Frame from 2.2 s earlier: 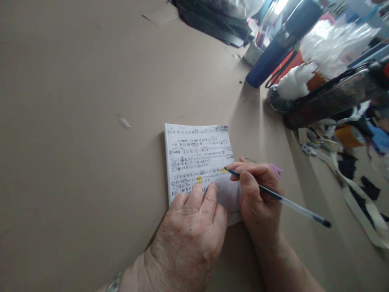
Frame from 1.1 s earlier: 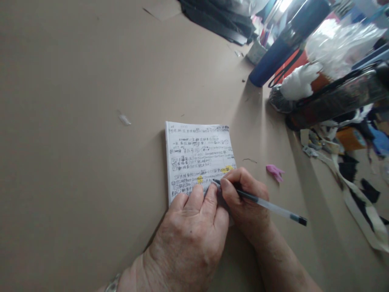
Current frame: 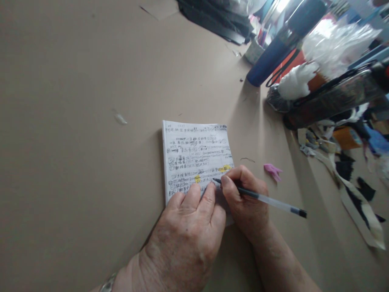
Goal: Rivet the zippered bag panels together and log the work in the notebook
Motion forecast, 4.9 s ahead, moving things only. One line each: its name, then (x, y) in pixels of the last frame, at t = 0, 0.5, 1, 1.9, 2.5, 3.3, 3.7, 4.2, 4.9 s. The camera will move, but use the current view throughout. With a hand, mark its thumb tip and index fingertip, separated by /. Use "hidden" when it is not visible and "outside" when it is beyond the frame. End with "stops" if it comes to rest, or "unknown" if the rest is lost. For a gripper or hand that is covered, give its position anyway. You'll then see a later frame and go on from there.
left hand: (217, 220)/(219, 204) (216, 220)/(219, 206) (216, 220)/(219, 205) (215, 220)/(218, 206) (214, 220)/(216, 209) (210, 220)/(221, 204) (210, 219)/(220, 205) (211, 218)/(220, 205) (218, 225)/(220, 212)

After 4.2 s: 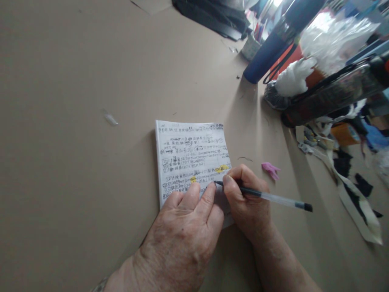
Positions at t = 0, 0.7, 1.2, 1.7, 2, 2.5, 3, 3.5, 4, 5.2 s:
black and clear ballpoint pen: (264, 195) (264, 196) (272, 197) (252, 196) (246, 197) (247, 199) (260, 191) (288, 180) (280, 173) (289, 173)
small notebook with handwritten notes: (194, 171) (195, 171) (195, 172) (196, 174) (196, 174) (196, 173) (196, 174) (197, 176) (199, 180) (199, 181)
left hand: (208, 220)/(217, 206) (215, 227)/(217, 213) (217, 227)/(220, 213) (212, 223)/(214, 208) (208, 223)/(213, 203) (210, 221)/(215, 202) (210, 224)/(212, 210) (238, 264)/(230, 271) outside (242, 273)/(237, 270)
right hand: (229, 179)/(230, 190) (230, 177)/(231, 188) (231, 177)/(234, 184) (222, 180)/(223, 189) (218, 182)/(220, 192) (218, 185)/(220, 195) (234, 175)/(231, 187) (285, 159)/(268, 155) (264, 155)/(261, 149) (285, 154)/(267, 150)

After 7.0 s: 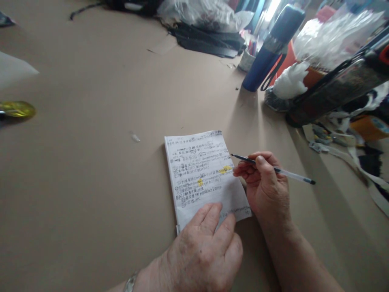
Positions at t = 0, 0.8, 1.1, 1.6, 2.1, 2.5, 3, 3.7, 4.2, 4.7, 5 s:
black and clear ballpoint pen: (273, 169) (269, 168) (265, 171) (259, 175) (259, 176) (259, 177) (259, 177) (259, 177) (260, 177) (262, 180) (266, 173)
left hand: (236, 248)/(235, 242) (232, 240)/(232, 236) (232, 242)/(232, 237) (232, 241)/(231, 239) (234, 243)/(230, 242) (233, 241)/(229, 242) (234, 243)/(230, 242) (234, 241)/(230, 242) stops
right hand: (258, 156)/(252, 157) (252, 157)/(247, 165) (246, 162)/(241, 171) (236, 167)/(236, 179) (236, 168)/(235, 179) (235, 168)/(235, 180) (234, 169)/(234, 180) (234, 169)/(233, 180) (234, 170)/(234, 179) (235, 168)/(235, 176) (244, 162)/(243, 174)

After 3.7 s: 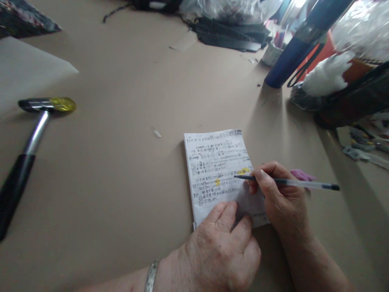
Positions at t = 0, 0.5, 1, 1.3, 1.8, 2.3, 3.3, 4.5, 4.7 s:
black and clear ballpoint pen: (287, 182) (287, 182) (289, 185) (295, 178) (310, 174) (303, 171) (285, 177) (288, 175) (288, 175)
left hand: (254, 246)/(248, 246) (254, 246)/(249, 248) (254, 245)/(249, 245) (252, 244)/(249, 239) (249, 240)/(248, 236) (246, 240)/(247, 236) stops
right hand: (257, 171)/(255, 182) (257, 172)/(256, 181) (258, 170)/(257, 178) (268, 164)/(265, 176) (285, 161)/(280, 174) (282, 160)/(276, 174) (262, 167)/(260, 179) (266, 165)/(264, 180) (267, 165)/(265, 180)

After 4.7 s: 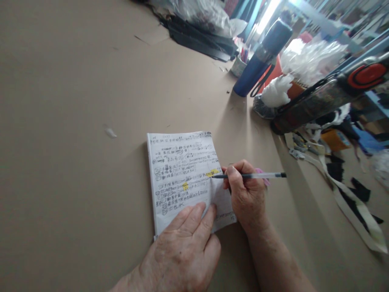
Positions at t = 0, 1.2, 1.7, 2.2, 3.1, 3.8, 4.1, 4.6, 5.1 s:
black and clear ballpoint pen: (249, 176) (259, 172) (261, 171) (255, 172) (254, 172) (254, 172) (255, 172) (268, 176) (258, 177)
right hand: (232, 167)/(230, 182) (238, 162)/(238, 171) (240, 160)/(239, 170) (234, 163)/(234, 174) (232, 163)/(233, 174) (232, 164)/(233, 176) (236, 163)/(236, 175) (246, 163)/(244, 172) (234, 165)/(232, 176)

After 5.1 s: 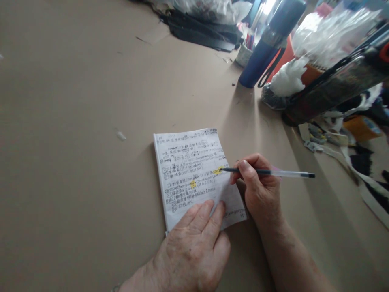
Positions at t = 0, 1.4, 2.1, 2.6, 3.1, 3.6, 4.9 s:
black and clear ballpoint pen: (268, 173) (278, 200) (274, 199) (278, 191) (278, 193) (278, 194) (261, 194)
small notebook with handwritten notes: (197, 179) (190, 170) stops
left hand: (222, 243)/(221, 240) (225, 246)/(225, 237) (226, 244)/(226, 236) (229, 256)/(229, 258) (228, 251)/(225, 256) (226, 247)/(225, 253) (228, 249)/(233, 241)
right hand: (242, 161)/(240, 172) (242, 183)/(239, 190) (240, 183)/(236, 190) (249, 177)/(243, 183) (246, 177)/(242, 185) (245, 178)/(241, 184) (231, 184)/(225, 189)

